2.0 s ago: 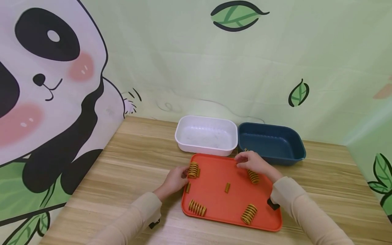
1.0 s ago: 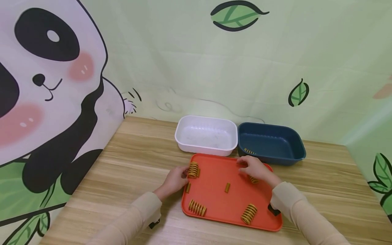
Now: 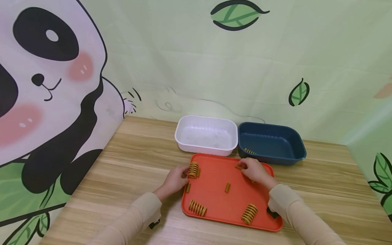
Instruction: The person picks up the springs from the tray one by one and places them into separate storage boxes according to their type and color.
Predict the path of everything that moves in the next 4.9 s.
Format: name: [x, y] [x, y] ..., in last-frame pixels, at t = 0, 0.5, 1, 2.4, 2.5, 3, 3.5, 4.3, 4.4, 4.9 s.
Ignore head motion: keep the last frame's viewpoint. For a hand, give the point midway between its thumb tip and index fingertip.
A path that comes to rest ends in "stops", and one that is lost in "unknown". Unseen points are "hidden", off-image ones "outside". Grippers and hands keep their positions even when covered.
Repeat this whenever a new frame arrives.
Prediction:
small gold spring: [239, 167] [238, 165] [236, 162] [227, 148] [227, 146] [224, 142] [222, 137] [223, 138] [223, 138] [219, 136]
right hand: [234, 164] [233, 162] [230, 160] [223, 147] [222, 146] [221, 141] [219, 137] [219, 138] [219, 138] [216, 136]

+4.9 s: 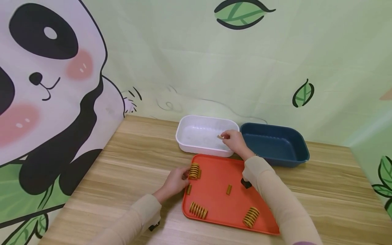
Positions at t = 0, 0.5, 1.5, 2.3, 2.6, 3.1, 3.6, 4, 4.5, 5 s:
small gold spring: [221, 137] [219, 137] [214, 140] [214, 143] stops
right hand: [218, 137] [217, 136] [212, 139] [212, 141] [212, 141] [212, 140] [212, 141] [211, 142] [210, 140] [212, 137]

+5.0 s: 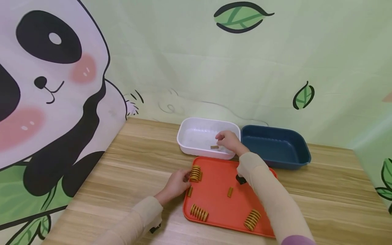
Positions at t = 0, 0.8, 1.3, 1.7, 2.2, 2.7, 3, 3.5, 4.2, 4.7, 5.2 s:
right hand: [212, 139] [219, 139] [223, 142] [227, 144] [232, 149] [236, 156] [239, 159] [243, 165] [247, 169] stops

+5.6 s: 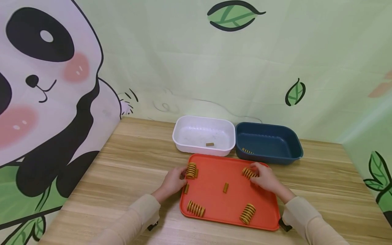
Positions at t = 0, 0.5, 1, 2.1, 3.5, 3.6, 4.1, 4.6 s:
large gold spring: [249, 174] [249, 172] [249, 166] [251, 155] [255, 144] stops
right hand: [244, 169] [244, 168] [245, 164] [247, 153] [249, 143] stops

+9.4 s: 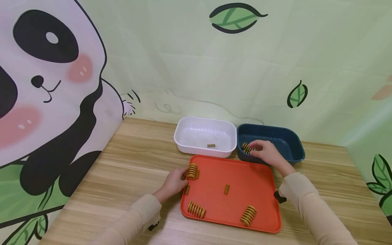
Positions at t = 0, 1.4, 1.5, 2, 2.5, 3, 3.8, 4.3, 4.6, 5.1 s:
small gold spring: [227, 189] [227, 189] [227, 189] [227, 189] [227, 189] [227, 189] [227, 187] [226, 181] [226, 176] [226, 165]
right hand: [243, 147] [229, 165] [228, 168] [224, 176] [221, 182] [222, 183] [224, 183] [223, 175] [223, 171] [224, 162]

